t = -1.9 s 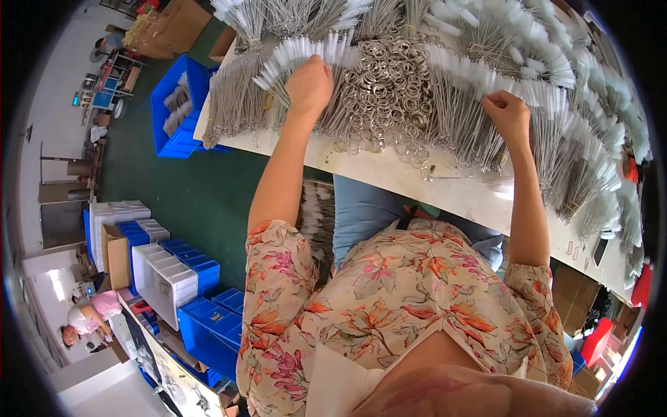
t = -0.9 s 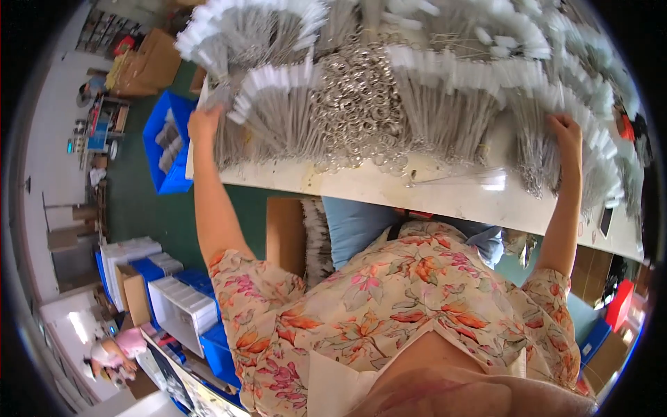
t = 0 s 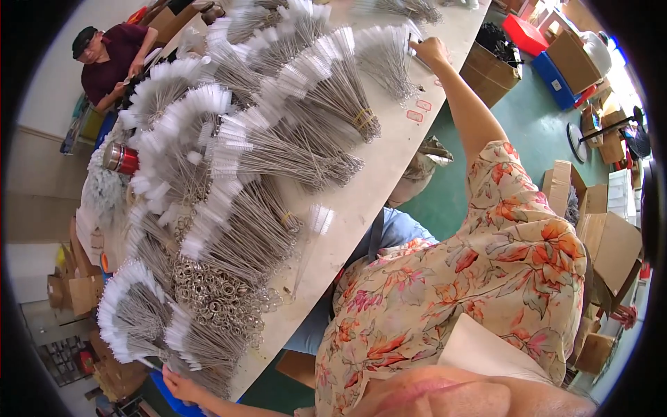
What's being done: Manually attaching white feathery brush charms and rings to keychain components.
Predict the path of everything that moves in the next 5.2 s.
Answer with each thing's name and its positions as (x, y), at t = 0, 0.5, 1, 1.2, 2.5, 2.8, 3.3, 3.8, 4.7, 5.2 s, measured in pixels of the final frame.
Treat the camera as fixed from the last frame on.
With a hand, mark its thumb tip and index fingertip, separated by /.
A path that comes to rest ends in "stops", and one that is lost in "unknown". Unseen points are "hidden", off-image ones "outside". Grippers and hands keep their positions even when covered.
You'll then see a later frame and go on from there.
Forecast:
bunch of white wire brushes: (314, 238) (314, 238) (314, 238) (314, 236) (313, 227) (297, 285) (296, 313) (289, 317) (260, 318) (236, 326)
bunch of white wire brushes: (152, 365) (188, 319) (262, 326) (306, 289) (310, 248) (310, 248) (310, 248) (310, 248) (249, 302) (228, 330)
metal key ring: (290, 297) (290, 297) hidden hidden (289, 292) (286, 300) (265, 323) (258, 323) (236, 327) (220, 327)
left hand: (165, 372)/(162, 368) (192, 310)/(195, 296) (231, 270)/(227, 265) (275, 262)/(261, 263) (286, 297)/(286, 301) (289, 305)/(283, 298) (270, 326)/(256, 315) (262, 327)/(246, 316) (240, 332)/(215, 323) (221, 333)/(198, 326)
right hand: (409, 43)/(421, 49) outside/(351, 4) (241, 232)/(226, 232) (248, 220)/(242, 238) (315, 276)/(309, 276) (310, 279)/(307, 280) (291, 307)/(287, 305) (280, 309)/(277, 306) (239, 312)/(242, 313) (218, 328)/(220, 324)

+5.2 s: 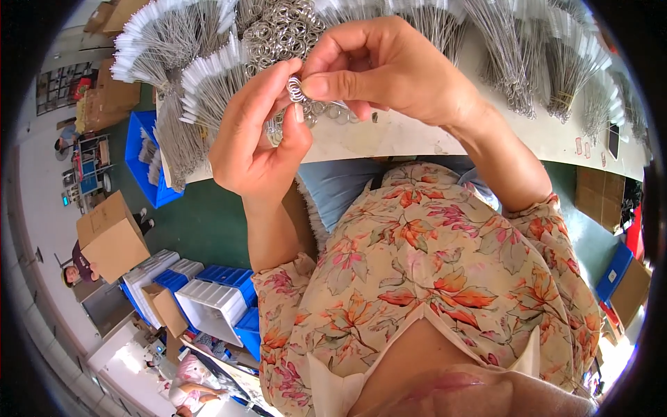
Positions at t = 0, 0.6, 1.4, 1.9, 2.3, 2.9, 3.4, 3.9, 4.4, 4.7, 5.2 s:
bunch of white wire brushes: (318, 108) (334, 111) (254, 143) (232, 231) (315, 229) (316, 225) hidden hidden hidden hidden hidden
bunch of white wire brushes: (311, 102) (334, 111) (254, 143) (230, 235) (317, 227) (316, 224) hidden hidden hidden hidden hidden
metal key ring: (295, 92) (290, 89) (226, 120) (210, 212) hidden hidden hidden hidden hidden hidden hidden
left hand: (294, 99)/(278, 65) (273, 83)/(267, 56) (200, 124)/(214, 107) (197, 206)/(209, 200) (332, 201)/(332, 200) (330, 217)/(331, 216) (143, 107)/(153, 98) (165, 44)/(154, 50) outside (218, 5)/(211, 11) outside
right hand: (310, 88)/(311, 87) (317, 91)/(308, 88) (252, 126)/(248, 121) (284, 139)/(286, 132) (322, 149)/(323, 145) (314, 165)/(314, 163) (373, 27)/(375, 24) outside unknown

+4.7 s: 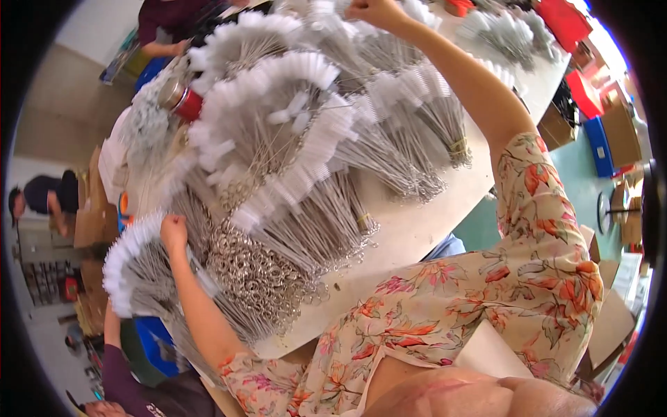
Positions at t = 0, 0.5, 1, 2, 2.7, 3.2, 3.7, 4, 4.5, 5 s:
bunch of white wire brushes: hidden (184, 239) (204, 271) (245, 305) (260, 297) (250, 254) (261, 254) (359, 268) (403, 236) (415, 190)
left hand: (183, 215)/(181, 220) (159, 233)/(164, 234) (233, 286)/(236, 279) (270, 318)/(278, 311) (281, 311)/(290, 304) (277, 281)/(284, 273) (286, 246)/(282, 244) (339, 254)/(333, 254) (355, 275)/(349, 269) (317, 271)/(311, 271)
right hand: (346, 11)/(352, 12) (343, 39)/(349, 33) outside (396, 26)/(405, 15) (401, 23)/(407, 16) outside (289, 235)/(280, 234) (319, 215)/(313, 225) (366, 259)/(367, 259) (370, 234)/(371, 231)

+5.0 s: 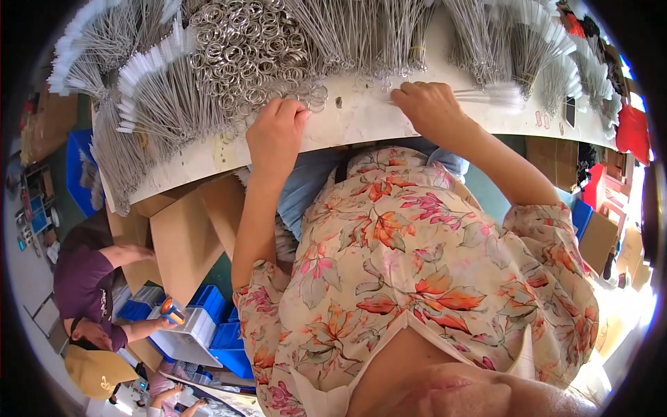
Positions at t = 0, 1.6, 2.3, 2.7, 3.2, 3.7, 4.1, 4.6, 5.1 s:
bunch of white wire brushes: (474, 96) (375, 123) (323, 123) (413, 98) (397, 102) stops
metal key ring: (304, 104) (306, 126) (293, 116) (335, 124) stops
bunch of white wire brushes: hidden hidden hidden hidden hidden hidden (93, 133) (81, 163) (104, 138)
left hand: (306, 114)/(298, 110) (307, 138)/(296, 96) (292, 127)/(274, 87) (174, 82)/(166, 88) (180, 75)/(171, 80) (101, 105)/(98, 109) (111, 147)/(110, 154) (104, 162)/(101, 163) (113, 158)/(115, 151)
right hand: (402, 104)/(405, 102) (340, 149)/(330, 138) (315, 118)/(307, 120) (345, 110)/(341, 105) (319, 1)/outside outside (498, 8)/(496, 7) (540, 18)/(533, 15) (572, 100)/(569, 108)

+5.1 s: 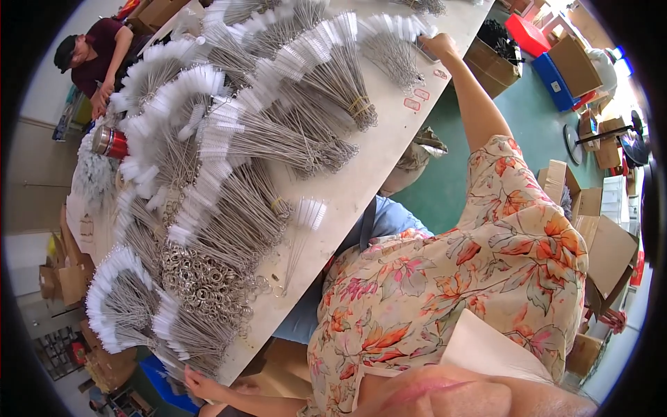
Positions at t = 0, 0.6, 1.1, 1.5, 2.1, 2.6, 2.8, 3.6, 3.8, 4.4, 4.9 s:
bunch of white wire brushes: (303, 235) (303, 235) (303, 235) (303, 235) (303, 235) (305, 226) (302, 233) (289, 277) (280, 272) (269, 283) (263, 287)
metal key ring: (279, 290) (279, 290) hidden hidden hidden (282, 279) (272, 290) (271, 299) (263, 291) (251, 293) (238, 293)
bunch of white wire brushes: (172, 364) (160, 343) (220, 324) (280, 274) (290, 293) (332, 220) (313, 222) (267, 262) (247, 267) (247, 284) (251, 294)
left hand: (186, 372)/(185, 367) (180, 345)/(181, 333) (216, 259)/(206, 255) (260, 266)/(240, 265) (287, 298)/(271, 297) (278, 284)/(275, 285) (262, 297)/(263, 294) (263, 308)/(252, 298) (259, 306)/(242, 294) (246, 310)/(227, 302) (238, 310)/(214, 306)
right hand: (420, 36)/(428, 42) outside (224, 261)/(201, 247) (234, 213)/(230, 228) (278, 290)/(293, 295) (317, 242)/(313, 240) (288, 285)/(284, 285) (261, 280)/(260, 280) (240, 286)/(234, 279) (236, 293)/(235, 290) (230, 303)/(231, 305)

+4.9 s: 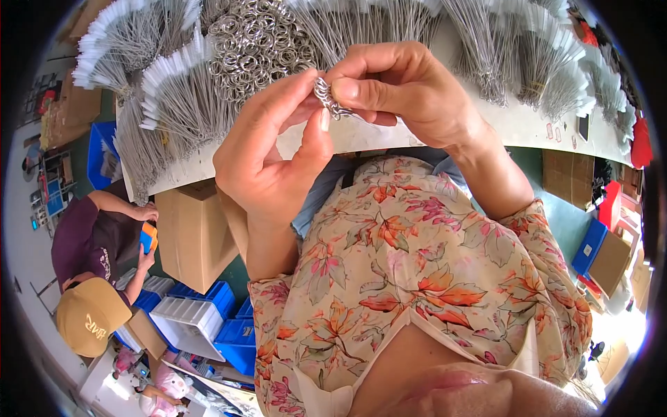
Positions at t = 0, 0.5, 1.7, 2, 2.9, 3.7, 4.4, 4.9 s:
bunch of white wire brushes: (349, 115) (369, 134) (250, 179) (213, 238) (292, 219) hidden hidden hidden
metal key ring: (322, 94) (318, 102) (227, 143) (198, 220) hidden hidden hidden hidden
bunch of white wire brushes: (342, 107) (367, 134) (256, 170) (215, 234) (293, 217) hidden hidden hidden
left hand: (317, 110)/(302, 73) (310, 104)/(310, 68) (200, 153)/(213, 135) (179, 223)/(190, 212) (323, 195)/(320, 190) (116, 106)/(112, 103) (140, 27)/(135, 32) outside
right hand: (339, 89)/(323, 95) (347, 109)/(341, 106) (263, 149)/(257, 140) (291, 143)/(291, 137) (317, 131)/(317, 129) (337, 57)/(339, 53) outside unknown

